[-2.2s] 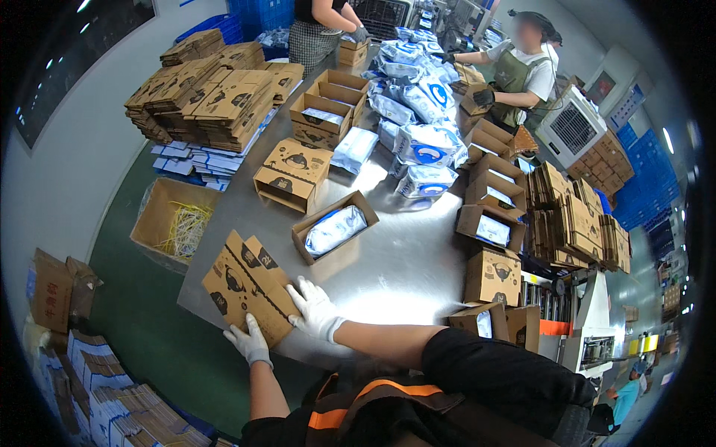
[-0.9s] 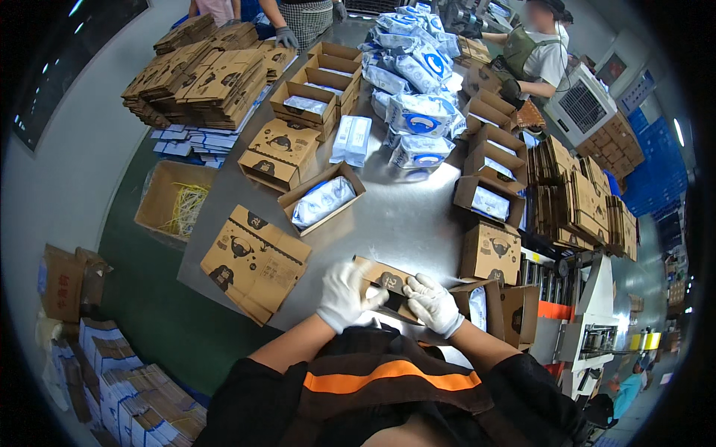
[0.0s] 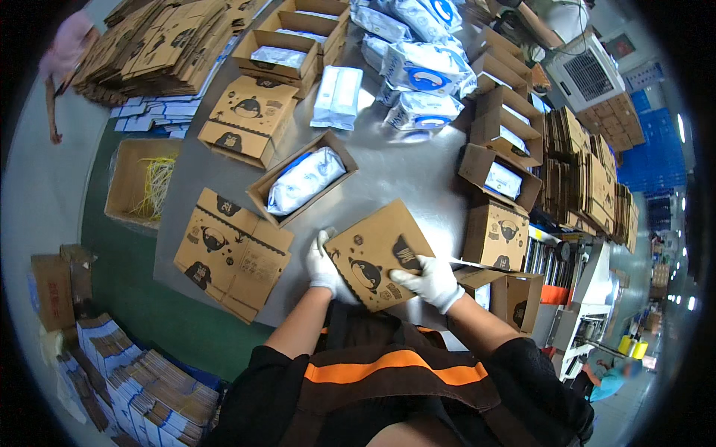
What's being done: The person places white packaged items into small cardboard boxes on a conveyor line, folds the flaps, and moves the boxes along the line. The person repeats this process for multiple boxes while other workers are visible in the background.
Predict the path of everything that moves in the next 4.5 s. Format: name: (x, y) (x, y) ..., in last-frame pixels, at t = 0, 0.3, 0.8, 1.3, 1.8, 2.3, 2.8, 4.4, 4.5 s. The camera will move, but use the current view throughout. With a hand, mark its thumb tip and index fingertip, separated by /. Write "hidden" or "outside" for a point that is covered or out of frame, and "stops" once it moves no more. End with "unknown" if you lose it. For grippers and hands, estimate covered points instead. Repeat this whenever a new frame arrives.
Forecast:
small printed cardboard box: (380, 255) (362, 278) (369, 279) (357, 293) (386, 265) (377, 237) stops
white and blue wipes pack: (423, 112) (423, 112) (406, 134) (376, 277) (385, 265) (375, 241) stops
small cardboard box with wipes pack: (481, 291) (481, 291) (481, 291) (481, 291) (481, 291) (481, 291) (486, 317) hidden hidden
small cardboard box with wipes pack: (518, 302) (518, 302) (518, 302) (518, 302) (518, 302) (516, 301) (385, 253) (422, 276) (422, 276)
small cardboard box with wipes pack: (496, 237) (496, 237) (496, 237) (496, 237) (496, 237) (496, 237) (496, 237) (486, 241) (476, 264)
left hand: (319, 232)/(332, 231) (348, 247)/(350, 240) (348, 256)/(348, 246) (339, 236)/(344, 227) (355, 245)/(357, 233) (459, 285)/(455, 255) (359, 250)/(342, 246) (498, 223)/(484, 207) (490, 237)/(473, 226)
right hand: (393, 274)/(396, 266) (373, 302)/(364, 297) (413, 153)/(420, 120) (401, 305)/(395, 246) (403, 285)/(400, 270) (521, 316)/(525, 311) (485, 344)/(482, 332) (492, 268)/(494, 262) (495, 283)/(491, 283)

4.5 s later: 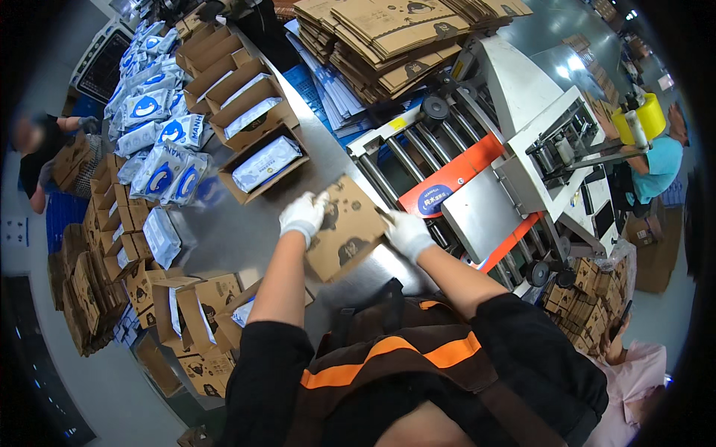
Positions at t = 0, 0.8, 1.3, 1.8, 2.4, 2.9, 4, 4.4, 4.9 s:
small printed cardboard box: (210, 311) (210, 311) (210, 311) (210, 311) (210, 311) (210, 311) (233, 301) (265, 328) (253, 327)
white and blue wipes pack: (206, 318) (206, 318) (206, 318) (206, 318) (206, 318) (206, 318) (230, 300) (268, 330) hidden
small cardboard box with wipes pack: (241, 313) (241, 313) (241, 313) (241, 313) (260, 304) (284, 301) hidden hidden hidden
small cardboard box with wipes pack: (345, 227) (374, 254) (355, 266) (429, 243) hidden hidden hidden hidden hidden
left hand: (328, 196)/(316, 200) (380, 283)/(373, 275) (355, 265)/(321, 258) (409, 268)/(406, 259) (267, 321)/(256, 313) (275, 301)/(251, 296) (259, 309)/(241, 296) (289, 334)/(274, 316) (267, 313)/(241, 306)
right hand: (381, 223)/(386, 221) (395, 245)/(407, 235) (361, 258)/(361, 235) (402, 279)/(393, 260) (280, 319)/(287, 311) (291, 324)/(277, 297) (335, 275)/(328, 258) (299, 311)/(314, 305) (251, 316)/(257, 304)

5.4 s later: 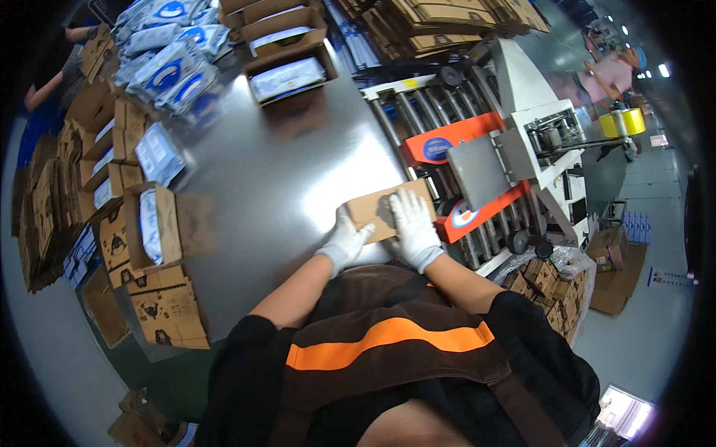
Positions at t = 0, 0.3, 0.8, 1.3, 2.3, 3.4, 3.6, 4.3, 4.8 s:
small printed cardboard box: (389, 210) (431, 183) hidden hidden hidden hidden hidden hidden hidden
small cardboard box with wipes pack: (154, 227) (154, 227) (195, 233) (256, 277) (432, 187) hidden hidden hidden hidden
small cardboard box with wipes pack: (116, 240) (116, 240) (116, 240) (116, 240) (116, 240) (116, 240) (116, 240) (116, 240) (174, 236)
small cardboard box with wipes pack: (289, 76) (289, 76) (289, 76) (289, 76) (289, 76) (304, 212) (322, 213) (436, 192) hidden
left hand: (369, 224)/(344, 201) (392, 201)/(370, 170) (218, 265)/(215, 261) (281, 303)/(266, 288) (408, 213)/(395, 196) (309, 213)/(284, 194) (309, 216)/(284, 200) (255, 200)/(232, 195) (179, 265)/(183, 265)
right hand: (395, 235)/(394, 194) (431, 207)/(424, 178) (307, 225)/(302, 196) (294, 270)/(301, 261) (418, 211)/(416, 180) (306, 206)/(316, 200) (327, 246)/(317, 210) (418, 228)/(409, 221) (314, 233)/(306, 220)

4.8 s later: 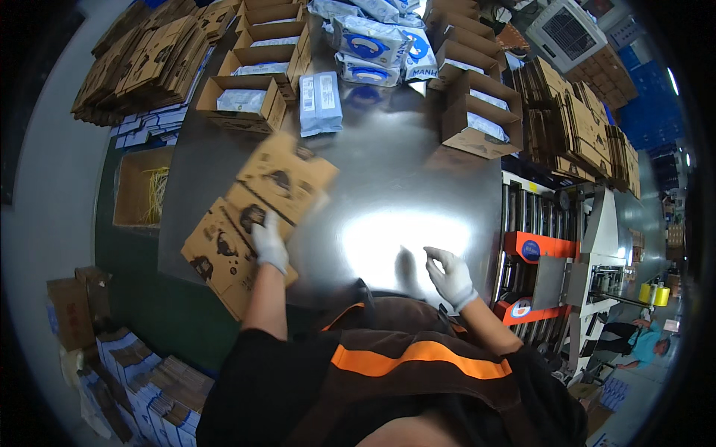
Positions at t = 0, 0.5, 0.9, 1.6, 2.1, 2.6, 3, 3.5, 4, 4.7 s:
small cardboard box with wipes pack: (285, 181) (450, 257) (459, 266) (512, 277) hidden hidden hidden hidden hidden hidden
small cardboard box with wipes pack: (483, 129) (483, 129) (483, 129) (483, 129) (483, 129) (411, 173) (397, 176) stops
small cardboard box with wipes pack: (487, 98) (487, 98) (487, 98) (487, 98) (487, 98) (441, 204) (405, 220) (405, 220) (405, 220) (435, 244)
small cardboard box with wipes pack: (467, 66) (467, 66) (467, 66) (467, 66) (469, 64) (490, 187) (456, 241) (473, 262) (475, 271) (532, 284)
left hand: (271, 209)/(268, 210) (444, 291)/(443, 285) (444, 280)/(435, 271) (499, 283)/(491, 262) (373, 228)/(356, 205) (400, 209)/(379, 188) (364, 239)/(344, 230) (463, 283)/(454, 248) (452, 266)/(425, 232) (442, 275)/(439, 261)
right hand: (428, 263)/(427, 248) (481, 257)/(476, 261) (449, 275)/(449, 279) (503, 291)/(513, 267) (478, 108)/(480, 65) (442, 205)/(465, 178) (480, 222)/(486, 217) (464, 277)/(466, 277) (463, 288)/(473, 258) (480, 280)/(495, 247)

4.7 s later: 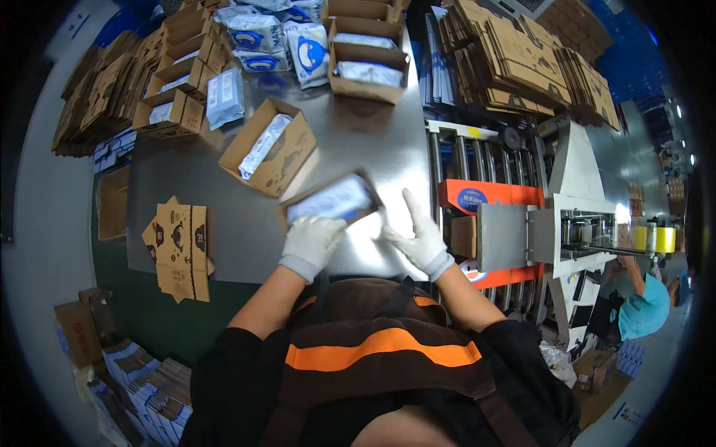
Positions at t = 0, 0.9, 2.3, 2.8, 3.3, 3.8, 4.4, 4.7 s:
small cardboard box with wipes pack: (268, 146) (268, 146) (367, 232) hidden hidden hidden hidden hidden
small cardboard box with wipes pack: (330, 203) (436, 235) hidden hidden hidden hidden hidden hidden
small cardboard box with wipes pack: (368, 73) (368, 73) (368, 73) (367, 117) (347, 243) (323, 220) (448, 233) (461, 211)
left hand: (341, 235)/(336, 221) (413, 248)/(386, 222) (355, 244)/(345, 223) (374, 171)/(377, 164) (354, 212)/(349, 208) (338, 246)/(326, 235) (427, 251)/(426, 225) (379, 187)/(370, 165)
right hand: (386, 236)/(407, 198) (441, 256)/(446, 224) (372, 259)/(383, 226) (391, 171)/(413, 151) (404, 233)/(409, 231) (344, 243)/(351, 246) (448, 255)/(458, 227) (428, 100)/(430, 76)

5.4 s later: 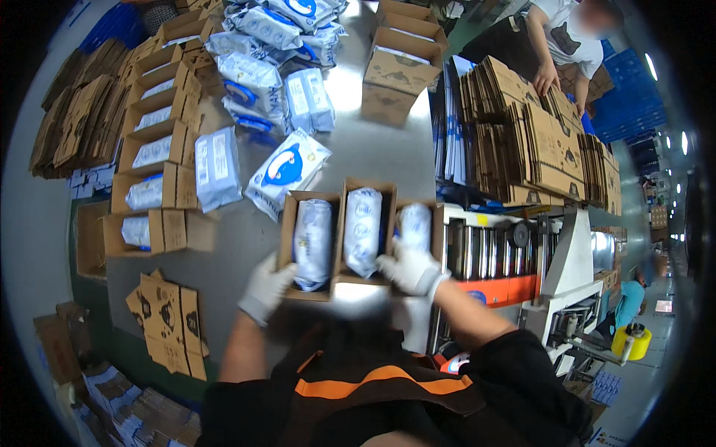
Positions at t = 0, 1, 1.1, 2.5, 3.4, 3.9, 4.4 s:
small cardboard box with wipes pack: (310, 244) (267, 289) (267, 289) (267, 289) (255, 261) (344, 323) (454, 345)
small cardboard box with wipes pack: (365, 231) (310, 272) (310, 272) (377, 326) hidden hidden hidden
small cardboard box with wipes pack: (416, 232) (358, 340) (361, 342) hidden hidden hidden hidden
left hand: (297, 266)/(295, 253) (335, 336)/(311, 318) (343, 341)/(319, 319) (352, 334)/(330, 299) (262, 265)/(243, 243) (321, 319)/(306, 278) (420, 344)/(420, 319)
right hand: (375, 262)/(391, 248) (359, 351)/(362, 325) (365, 359)/(369, 333) (376, 343)/(389, 316) (271, 248)/(294, 247) (326, 330)/(347, 296) (427, 350)/(435, 331)

